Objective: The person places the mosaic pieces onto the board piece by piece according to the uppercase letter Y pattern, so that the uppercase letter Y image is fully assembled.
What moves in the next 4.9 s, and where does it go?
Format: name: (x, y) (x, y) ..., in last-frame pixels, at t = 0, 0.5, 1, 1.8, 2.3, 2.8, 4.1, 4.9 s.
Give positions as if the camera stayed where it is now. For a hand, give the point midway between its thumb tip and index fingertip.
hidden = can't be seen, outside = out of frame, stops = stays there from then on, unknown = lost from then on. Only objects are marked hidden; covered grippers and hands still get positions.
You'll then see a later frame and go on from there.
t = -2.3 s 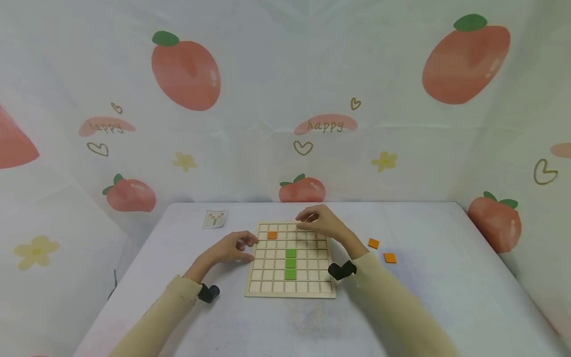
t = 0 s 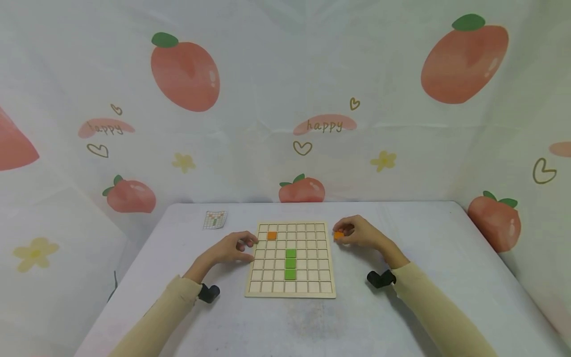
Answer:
orange square mosaic tile: (338, 235) (327, 233) (307, 235) (288, 238) (281, 241) stops
right hand: (335, 239) (322, 235) (303, 238) (283, 242) (276, 244) (275, 245) (299, 238) (349, 244)

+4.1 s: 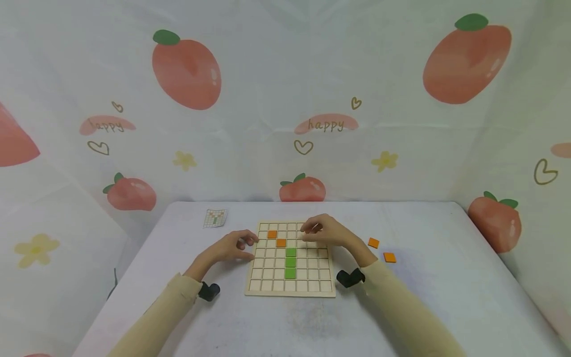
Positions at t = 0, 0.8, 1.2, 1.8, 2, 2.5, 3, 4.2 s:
orange square mosaic tile: (390, 258) (390, 258) (390, 258) (390, 258) (390, 258) (390, 257) (383, 249) (346, 234)
right hand: (299, 237) (350, 243) (371, 246) (386, 255) (386, 257) (386, 260) (382, 253) (342, 240)

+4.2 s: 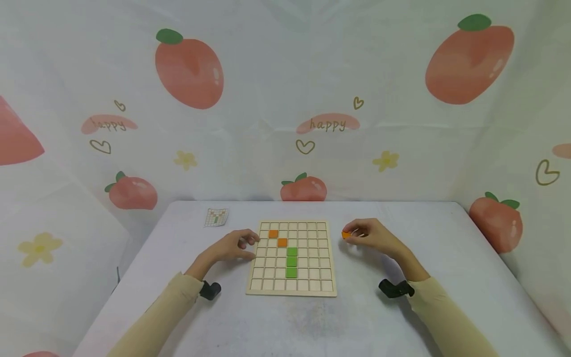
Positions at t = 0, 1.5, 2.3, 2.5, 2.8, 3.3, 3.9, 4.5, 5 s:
orange square mosaic tile: (347, 234) (303, 239) stops
right hand: (343, 240) (298, 243) (298, 246) (298, 245) (298, 245) (314, 238) (348, 238) (371, 238) (371, 246)

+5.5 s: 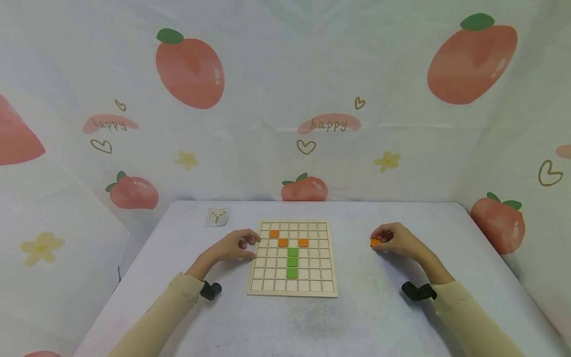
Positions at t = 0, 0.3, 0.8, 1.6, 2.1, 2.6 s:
orange square mosaic tile: (376, 242) (371, 238) (361, 232) (338, 230) (323, 231) (314, 232)
right hand: (372, 246) (369, 241) (357, 236) (334, 234) (319, 234) (308, 235)

